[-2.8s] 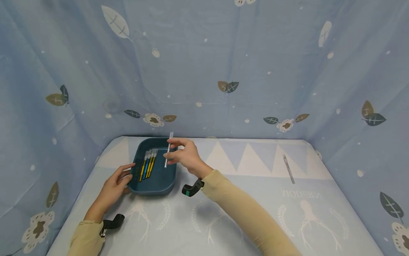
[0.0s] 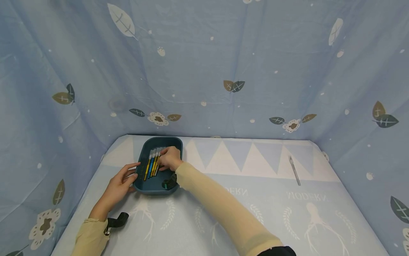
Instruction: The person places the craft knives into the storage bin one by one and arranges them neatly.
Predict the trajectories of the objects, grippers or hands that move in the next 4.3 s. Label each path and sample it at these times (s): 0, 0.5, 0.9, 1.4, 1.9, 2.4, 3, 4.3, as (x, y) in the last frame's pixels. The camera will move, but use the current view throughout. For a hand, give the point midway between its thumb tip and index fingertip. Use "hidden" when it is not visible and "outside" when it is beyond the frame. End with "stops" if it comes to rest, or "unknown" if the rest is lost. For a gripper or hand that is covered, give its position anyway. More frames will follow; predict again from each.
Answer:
right hand: (156, 158) (153, 155) (158, 151) (172, 150) (196, 151) (219, 151) (244, 142) (290, 157)

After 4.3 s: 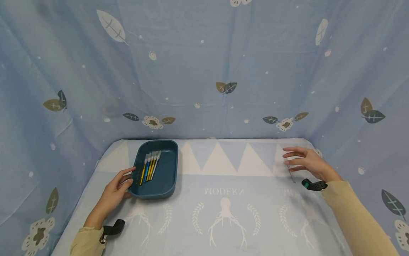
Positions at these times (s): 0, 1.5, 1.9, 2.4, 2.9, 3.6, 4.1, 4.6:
silver craft knife with clear cap: (289, 169) (289, 169) (290, 169) (290, 170) (290, 171) (285, 167) (267, 159) (247, 150)
right hand: (283, 156) (287, 169) (289, 169) (288, 169) (287, 169) (282, 164) (265, 155) (246, 149)

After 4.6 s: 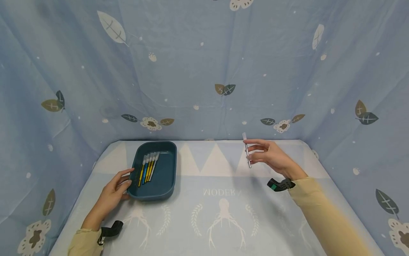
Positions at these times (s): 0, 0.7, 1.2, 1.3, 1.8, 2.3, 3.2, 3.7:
silver craft knife with clear cap: (247, 151) (216, 146) (197, 148) (193, 148) (175, 152) (167, 154) (158, 160) (157, 164)
right hand: (245, 150) (214, 144) (194, 147) (190, 148) (171, 152) (162, 155) (153, 159) (153, 163)

